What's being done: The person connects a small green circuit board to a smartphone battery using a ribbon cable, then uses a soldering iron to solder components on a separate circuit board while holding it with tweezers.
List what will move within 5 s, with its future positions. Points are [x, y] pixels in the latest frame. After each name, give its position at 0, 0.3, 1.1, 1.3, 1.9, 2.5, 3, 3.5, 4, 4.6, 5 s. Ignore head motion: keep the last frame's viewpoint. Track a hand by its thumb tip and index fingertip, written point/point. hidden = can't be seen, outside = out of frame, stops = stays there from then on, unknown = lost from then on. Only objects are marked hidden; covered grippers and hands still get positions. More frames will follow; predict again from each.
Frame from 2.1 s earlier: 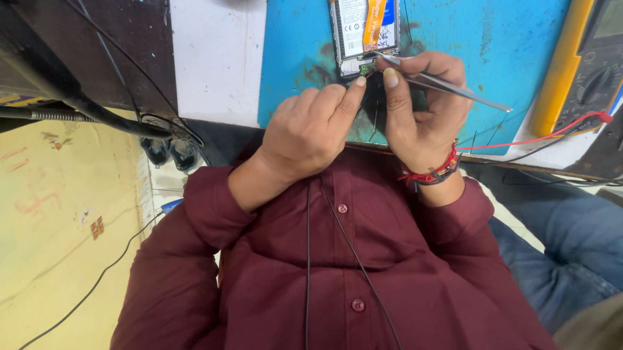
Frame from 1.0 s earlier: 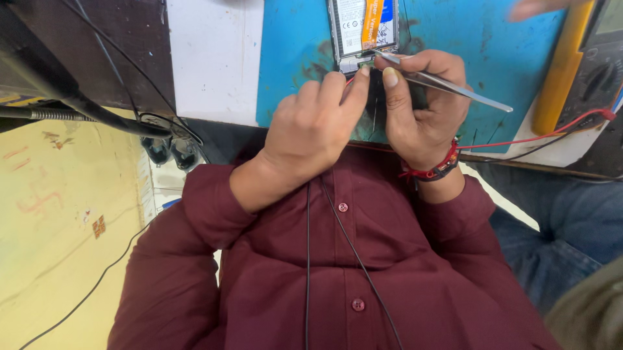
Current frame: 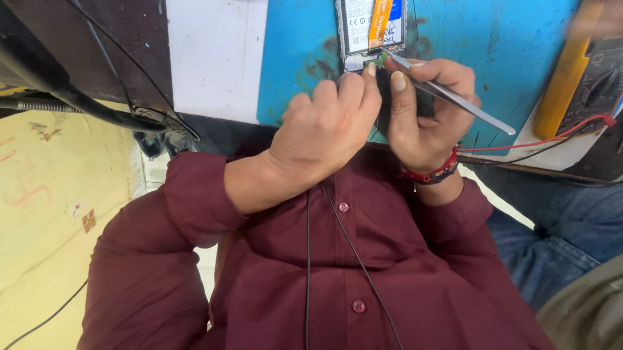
left hand: [358, 89]/[363, 68] [359, 88]/[361, 70] [360, 82]/[355, 83] [358, 87]/[357, 78] [361, 84]/[357, 79] [360, 82]/[355, 81] [359, 83]/[355, 78] [357, 87]/[358, 73] stops

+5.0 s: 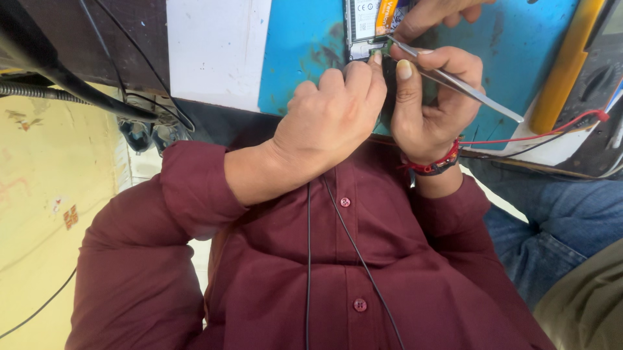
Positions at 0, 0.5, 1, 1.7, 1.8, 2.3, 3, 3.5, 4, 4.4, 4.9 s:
small green circuit board: [382, 49] [381, 49] [383, 52] [387, 50] [387, 50] [387, 50] [387, 50] [387, 50] [387, 50] [395, 48] [397, 48]
metal tweezers: [454, 79] [453, 79] [468, 89] [523, 116] [508, 78] [513, 8] [516, 87] [458, 7] [457, 20] [471, 74] [502, 103]
left hand: [362, 79]/[367, 56] [361, 80]/[368, 56] [352, 100]/[376, 63] [360, 85]/[353, 70] [358, 88]/[360, 52] [363, 98]/[366, 62] [365, 92]/[371, 56] [368, 94]/[378, 41] [368, 94]/[376, 44] [367, 97]/[387, 54] [365, 93]/[383, 53]
right hand: [403, 63]/[426, 56] [403, 62]/[426, 55] [423, 72]/[448, 64] [504, 94]/[491, 72] [474, 61]/[462, 36] [493, 7]/outside [537, 73]/[477, 64] outside outside [448, 52]/[455, 51] [494, 68]/[477, 62]

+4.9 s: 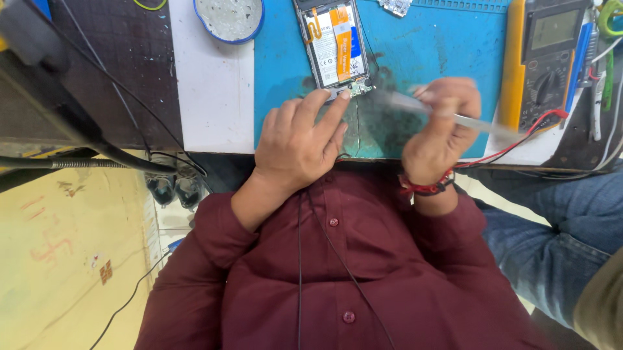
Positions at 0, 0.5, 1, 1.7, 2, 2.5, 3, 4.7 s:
opened smartphone with battery: [333, 40] [332, 39] [333, 41] [569, 92] [574, 84] [531, 78] hidden hidden
metal tweezers: [451, 117] [366, 54] [348, 76] hidden hidden hidden outside [392, 45]
blue circuit board with chips: [395, 5] [395, 5] [395, 5] [395, 5] [395, 5] [395, 5] outside [329, 73]
left hand: [340, 126]/[345, 93] [310, 116]/[285, 87] [309, 119]/[282, 91] [310, 121]/[289, 94] [315, 120]/[298, 90] [315, 120]/[298, 88] [315, 117]/[303, 89] outside
right hand: [435, 91]/[423, 88] [315, 89]/[381, 25] [320, 85]/[373, 24] [540, 123]/[562, 123] [545, 124]/[571, 114] [501, 78]/[504, 52] outside [396, 54]/[423, 30]

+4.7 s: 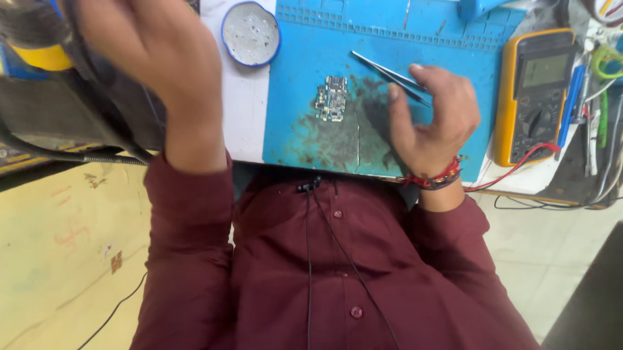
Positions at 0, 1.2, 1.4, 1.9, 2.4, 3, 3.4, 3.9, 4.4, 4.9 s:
metal tweezers: [392, 76] [373, 69] stops
grey soldering iron: hidden [426, 119] [432, 120] [411, 151] [398, 158] [394, 158] stops
left hand: outside [333, 127]/[325, 74] [339, 130]/[319, 75] [341, 129]/[318, 72] [329, 123]/[323, 73] stops
right hand: [392, 85]/[415, 68] [451, 125]/[434, 117] [458, 115]/[436, 120] [382, 129]/[391, 124] [360, 132]/[371, 131] [356, 130]/[364, 128] stops

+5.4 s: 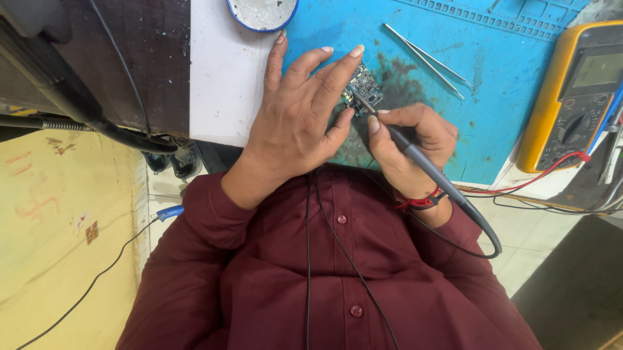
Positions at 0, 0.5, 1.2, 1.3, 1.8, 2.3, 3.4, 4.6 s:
blue circuit board with chips: [362, 90] [361, 90] [360, 90] [358, 92] [362, 93] [363, 96] [349, 90] [351, 90]
grey soldering iron: [418, 157] [418, 157] [425, 153] [426, 152] [469, 129] [499, 89] [443, 127] [442, 126]
right hand: [375, 119]/[384, 117] [375, 119]/[384, 117] [389, 116]/[401, 110] [394, 115]/[407, 108] [442, 92]/[444, 81] [457, 48]/[467, 31] [386, 98]/[402, 94] [385, 100]/[399, 95]

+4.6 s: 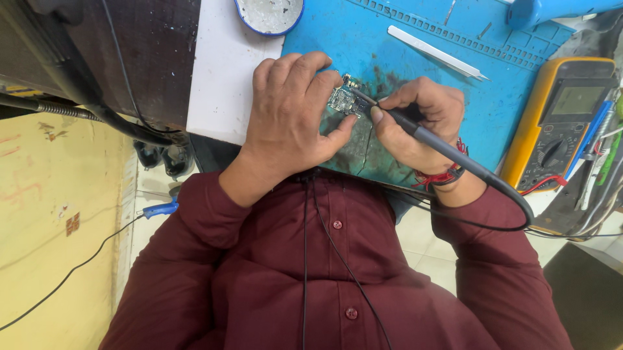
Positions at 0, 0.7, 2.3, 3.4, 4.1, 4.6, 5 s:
metal tweezers: [436, 52] [436, 52] [436, 52] [309, 134] [275, 119] [242, 110] [272, 87]
grey soldering iron: [430, 139] [429, 138] [436, 40] [372, 160] [436, 40] [422, 20] [436, 135]
left hand: [350, 120]/[335, 80] [351, 119]/[336, 79] [341, 122]/[330, 72] [338, 135]/[343, 102] [289, 110]/[286, 87] [286, 100]/[275, 82] [320, 92]/[311, 76]
right hand: [379, 110]/[392, 106] [376, 109]/[389, 104] outside [347, 129]/[362, 126] outside outside [404, 98]/[414, 78]

